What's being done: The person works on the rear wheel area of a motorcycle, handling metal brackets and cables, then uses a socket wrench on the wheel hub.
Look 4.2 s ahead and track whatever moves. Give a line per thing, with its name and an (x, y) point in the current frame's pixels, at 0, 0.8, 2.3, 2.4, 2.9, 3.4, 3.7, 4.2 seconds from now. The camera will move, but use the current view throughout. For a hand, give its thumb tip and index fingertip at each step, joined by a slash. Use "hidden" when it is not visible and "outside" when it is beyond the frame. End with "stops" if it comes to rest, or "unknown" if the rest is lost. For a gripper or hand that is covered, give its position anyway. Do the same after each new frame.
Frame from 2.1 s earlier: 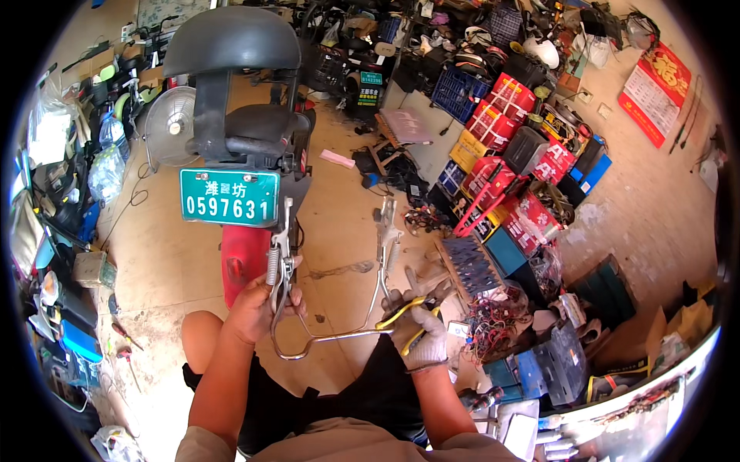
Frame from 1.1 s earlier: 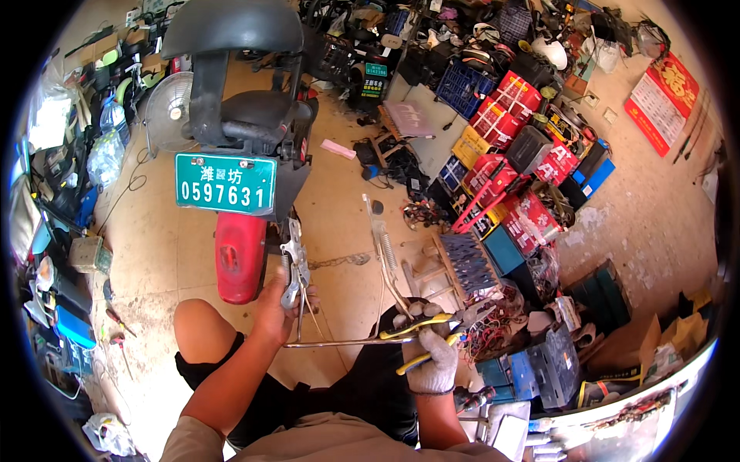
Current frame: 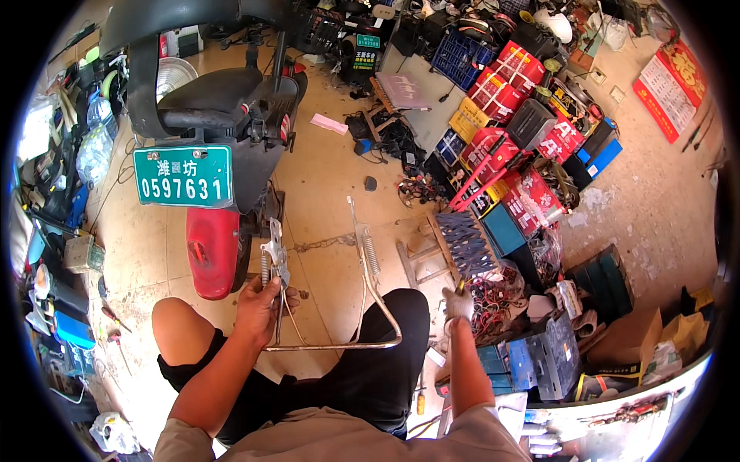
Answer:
chrome U-shaped kickstand with springs: (341, 345) (328, 369) (257, 315) (268, 309) (258, 312) (264, 307) (257, 313) (249, 313)
yellow-handled pliers: (461, 284) (471, 254) stops
left hand: (276, 277)/(279, 277) (274, 308)/(276, 311) (212, 264)/(213, 271) (219, 256)/(222, 262) (208, 255)/(207, 256) (214, 251)/(212, 249) (213, 252)/(214, 251) (199, 260)/(200, 254)
right hand: (445, 290)/(453, 291) (342, 277)/(342, 280) (264, 256)/(264, 254) (278, 253)/(277, 249) (288, 265)/(281, 252) (291, 263)/(287, 255) (278, 259)/(273, 249) (269, 234)/(259, 231)

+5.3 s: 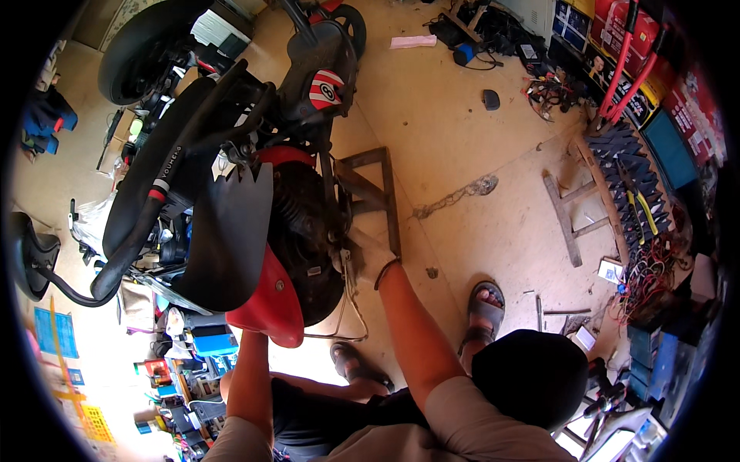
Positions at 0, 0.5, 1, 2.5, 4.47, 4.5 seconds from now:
left hand: (262, 284)/(269, 275) (260, 285)/(266, 275) (259, 287)/(264, 277) (265, 280)/(267, 268) (271, 318)/(266, 292) (271, 315)/(267, 292)

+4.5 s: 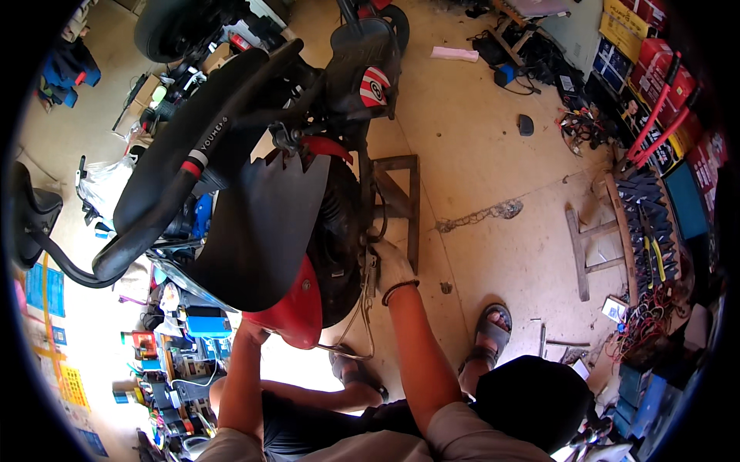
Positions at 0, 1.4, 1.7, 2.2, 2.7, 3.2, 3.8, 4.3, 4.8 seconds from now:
chrome U-shaped kickstand with springs: (367, 298) (346, 322) stops
left hand: (281, 311)/(279, 286) (252, 275)/(266, 276) (216, 285)/(224, 276) (217, 302)/(211, 281) (206, 339)/(219, 346) (261, 357)/(271, 366) (362, 376)/(361, 373) (417, 372)/(436, 357) (316, 352)/(376, 339)

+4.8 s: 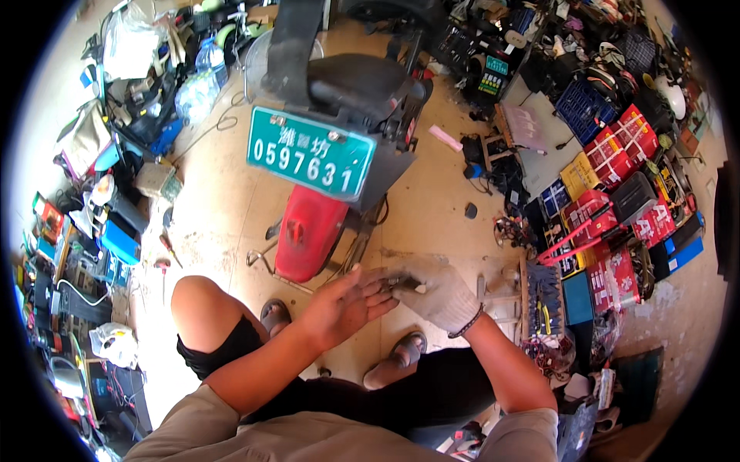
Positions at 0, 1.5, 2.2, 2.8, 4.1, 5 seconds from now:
chrome U-shaped kickstand with springs: (303, 286) (303, 286) (312, 267) (302, 264) (307, 266) (302, 259)
left hand: (357, 265)/(390, 274) (349, 297)/(355, 283) (340, 297)/(333, 274) (318, 321)/(327, 271) (326, 302)/(333, 267) (325, 300)/(333, 263)
right hand: (400, 288)/(388, 274) (410, 228)/(409, 227) (357, 237)/(349, 233) (347, 234)/(338, 231) (357, 224)/(345, 218) (350, 227)/(343, 221)

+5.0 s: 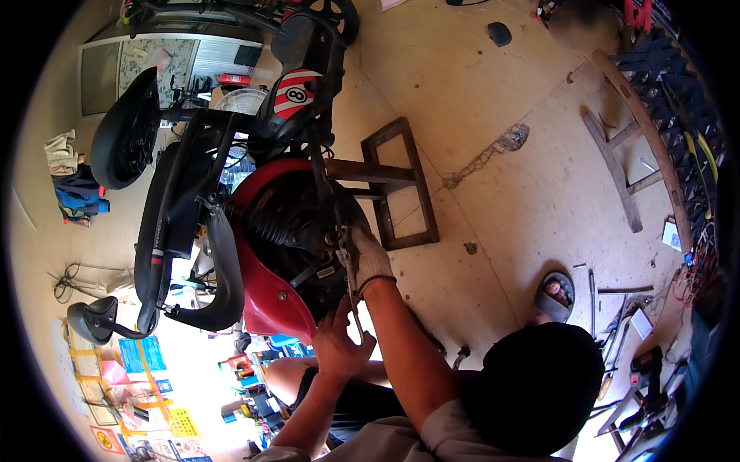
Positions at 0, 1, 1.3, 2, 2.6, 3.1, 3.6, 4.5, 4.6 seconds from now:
small metal axle nut: hidden hidden (339, 238) (340, 239) (341, 236) (342, 236) (344, 236) (348, 232) (352, 228)
right hand: (357, 227)/(350, 225) (360, 229)/(360, 222) (353, 242)/(352, 233) (354, 244)/(351, 236) (352, 238)/(354, 235) (354, 240)/(357, 238) (352, 235)/(365, 241) (353, 235)/(365, 240) (354, 239)/(369, 233)

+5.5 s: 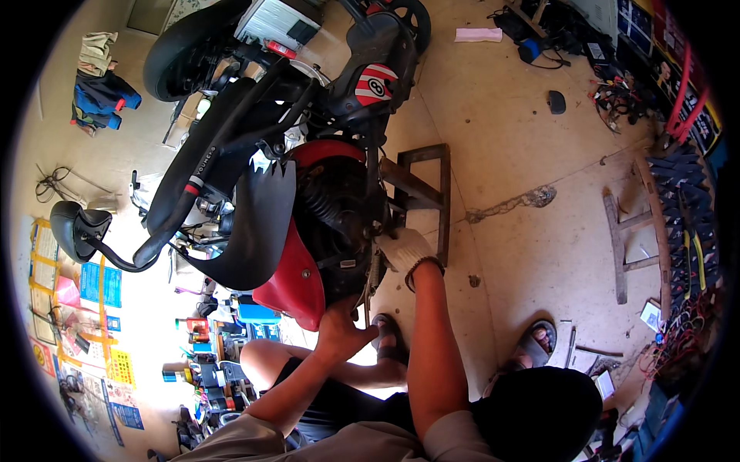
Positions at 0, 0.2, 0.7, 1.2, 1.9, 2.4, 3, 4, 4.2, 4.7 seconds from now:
chrome U-shaped kickstand with springs: (371, 282) (372, 281) (372, 280) (371, 281) (370, 280) (364, 312) (373, 283) (372, 283) (373, 282) (372, 276)
left hand: (373, 327)/(362, 300) (374, 326)/(361, 301) (375, 323)/(362, 300) (375, 314)/(364, 295) (353, 313)/(365, 289) (338, 244)/(335, 212) (381, 338)/(360, 298) (365, 334)/(361, 295) stops
right hand: (375, 237)/(386, 249) (378, 234)/(390, 248) (382, 233)/(383, 251) (377, 231)/(382, 250) (414, 220)/(413, 233) (344, 258)/(348, 240) (391, 233)/(389, 227) (382, 233)/(379, 225) stops

